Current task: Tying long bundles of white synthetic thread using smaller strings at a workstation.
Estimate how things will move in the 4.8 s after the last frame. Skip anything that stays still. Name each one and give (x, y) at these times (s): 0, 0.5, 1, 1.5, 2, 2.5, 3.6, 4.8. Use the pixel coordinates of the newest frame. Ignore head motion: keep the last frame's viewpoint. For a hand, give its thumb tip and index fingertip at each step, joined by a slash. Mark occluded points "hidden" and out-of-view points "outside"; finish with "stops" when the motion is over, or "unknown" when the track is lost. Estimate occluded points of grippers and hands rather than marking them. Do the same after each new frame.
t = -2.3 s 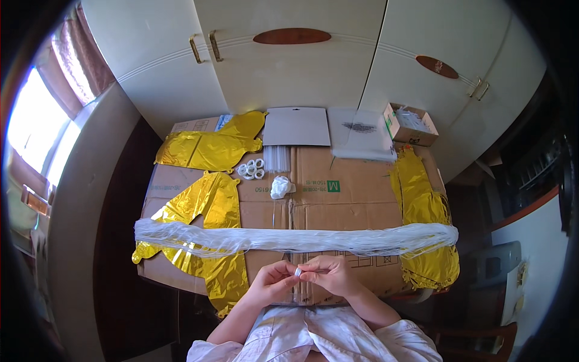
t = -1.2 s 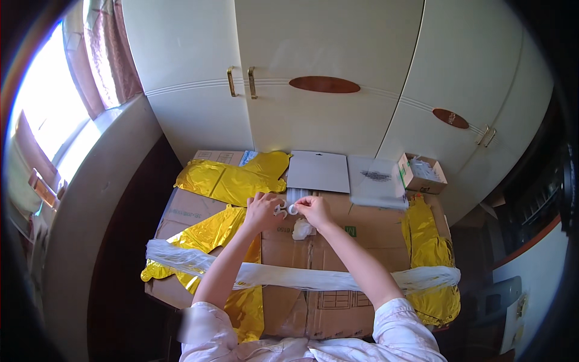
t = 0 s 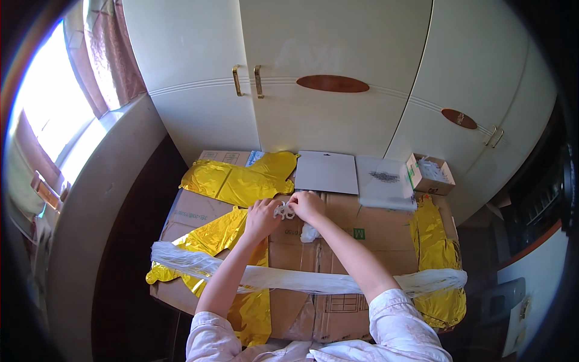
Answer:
white string coil: hidden hidden hidden hidden hidden (326, 295) (329, 307) (316, 305)
left hand: (279, 217)/(280, 203) (281, 218)/(280, 207) (289, 262)/(288, 247) (311, 300)/(312, 290) (311, 299)/(314, 290) (316, 298)/(315, 294) (303, 307)/(314, 286) (296, 314)/(304, 311)
right hand: (291, 205)/(293, 203) (291, 203)/(292, 204) (320, 253)/(317, 250) (328, 290)/(326, 288) (327, 288)/(329, 287) (332, 296)/(333, 292) (350, 320)/(353, 319) (344, 318)/(342, 318)

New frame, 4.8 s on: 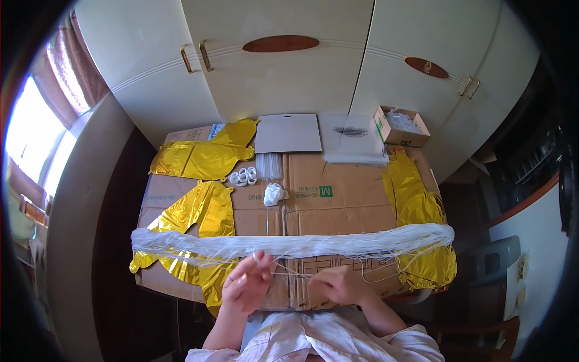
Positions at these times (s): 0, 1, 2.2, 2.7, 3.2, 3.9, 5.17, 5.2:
white string coil: (282, 270) (295, 295) (295, 290) (292, 272) (289, 288) (289, 289) (292, 279) (292, 279)
left hand: (259, 280)/(268, 277) (286, 301)/(295, 297) (288, 289)/(298, 283) (291, 280)/(294, 277) (284, 287)/(293, 284) (284, 291)/(293, 285) (290, 281)/(295, 277) (289, 282)/(295, 278)
right hand: (316, 283)/(314, 282) (310, 283)/(309, 282) (305, 287)/(304, 285) (303, 293)/(302, 291) (297, 273)/(297, 271) (295, 277)/(294, 271) (299, 281)/(291, 273) (299, 281)/(292, 273)

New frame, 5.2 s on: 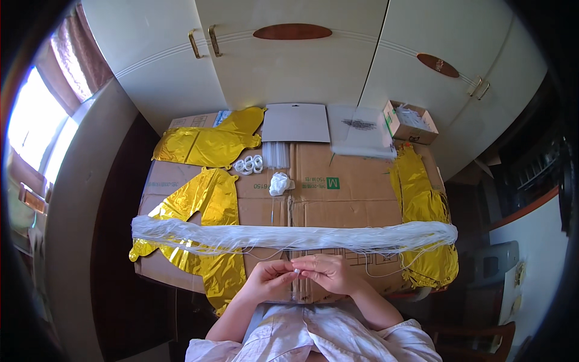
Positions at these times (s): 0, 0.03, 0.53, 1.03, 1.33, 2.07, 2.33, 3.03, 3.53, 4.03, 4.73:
white string coil: (297, 271) (297, 272) (284, 269) (253, 195) (253, 181) (253, 175) stops
white string coil: hidden hidden hidden hidden hidden hidden hidden hidden (310, 259) (325, 275) (301, 273)
left hand: (294, 274)/(300, 270) (294, 275)/(299, 271) (283, 270)/(280, 263) (253, 231)/(253, 218) (272, 212)/(260, 189) (273, 200)/(256, 183) (270, 201)/(255, 176) (276, 261)/(275, 254) (288, 259)/(286, 257) (319, 279)/(320, 274) (310, 291)/(309, 285)
right hand: (303, 274)/(296, 265) (304, 274)/(297, 266) (292, 267)/(288, 263) (256, 190)/(256, 189) (257, 174)/(258, 174) (260, 168)/(263, 167) (272, 195)/(271, 193) (290, 252)/(291, 250) (331, 263)/(333, 260) (337, 271)/(336, 268) (314, 299)/(303, 284)

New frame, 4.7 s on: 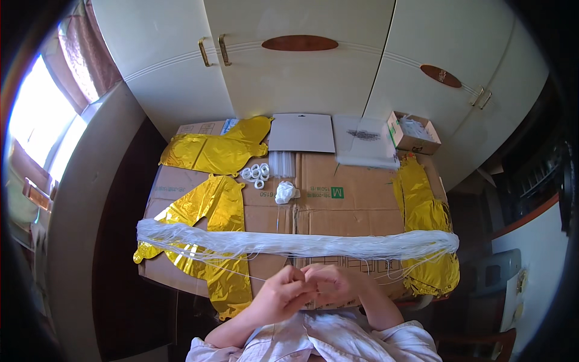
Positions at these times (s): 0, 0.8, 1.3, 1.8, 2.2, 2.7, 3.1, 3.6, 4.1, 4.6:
white string coil: (305, 279) (297, 288) (291, 284) (294, 266) (298, 265) (297, 297) (292, 285) (294, 267) (293, 295) (298, 267)
left hand: (313, 296)/(313, 291) (283, 290)/(285, 297) (271, 282)/(283, 290) (295, 281)/(295, 274) (296, 278)/(299, 274) (292, 296)/(296, 295) (286, 288)/(289, 290) (292, 280)/(295, 278) (287, 297)/(296, 298) (296, 277)/(302, 270)
right hand: (317, 304)/(307, 291) (319, 282)/(322, 280) (303, 291)/(306, 289) (302, 294)/(306, 291) (304, 298)/(307, 295) (312, 283)/(312, 280) (307, 282)/(307, 281) (307, 294)/(306, 293) (309, 282)/(308, 282) (305, 291)/(307, 289)

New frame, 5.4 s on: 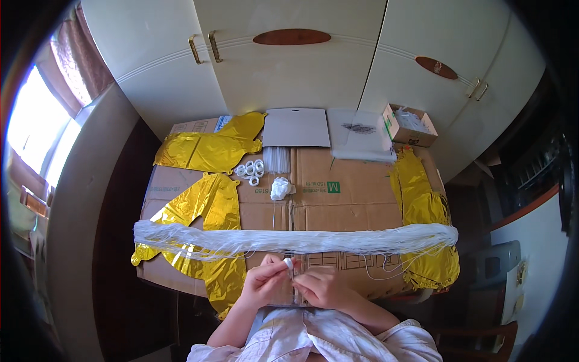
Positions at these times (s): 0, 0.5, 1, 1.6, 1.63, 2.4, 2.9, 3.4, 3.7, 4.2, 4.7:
white string coil: (289, 264) (290, 266) (295, 258) (292, 268) (291, 266) (294, 285) (289, 272) (264, 233) (243, 182) stops
left hand: (285, 275)/(294, 267) (286, 277)/(293, 267) (290, 268)/(300, 255) (291, 272)/(296, 273) (290, 271)/(295, 272) (294, 289)/(296, 286) (293, 273)/(289, 267) (267, 229)/(267, 226) (242, 183)/(237, 184) (245, 180)/(239, 180) (242, 190)/(240, 188)
right hand: (297, 285)/(297, 281) (300, 268)/(297, 262) (298, 269)/(297, 262) (305, 267)/(310, 262) (304, 272)/(306, 266) (307, 291)/(298, 283) (299, 272)/(297, 267) (301, 250)/(298, 244) (305, 266)/(302, 259) (308, 270)/(305, 264) (313, 260)/(311, 255)

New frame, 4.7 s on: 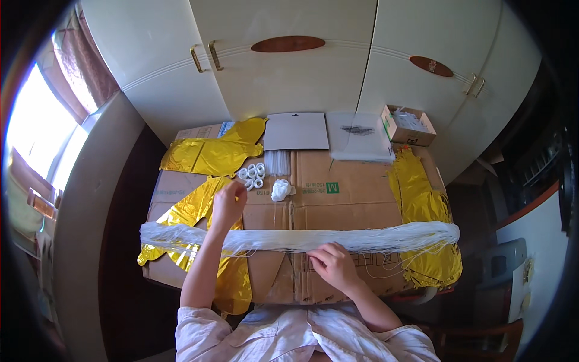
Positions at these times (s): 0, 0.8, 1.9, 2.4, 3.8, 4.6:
white string coil: hidden hidden (305, 263) (294, 275) (278, 256) (279, 265)
left hand: (244, 192)/(243, 190) (298, 262)/(303, 250) (304, 272)/(303, 267) (321, 299)/(324, 295) (260, 264)/(271, 249) (270, 276)/(278, 275)
right hand: (313, 258)/(311, 254) (313, 244)/(315, 243) (318, 272)/(312, 261) (315, 290)/(311, 283) (315, 281)/(320, 279) (310, 280)/(312, 277)

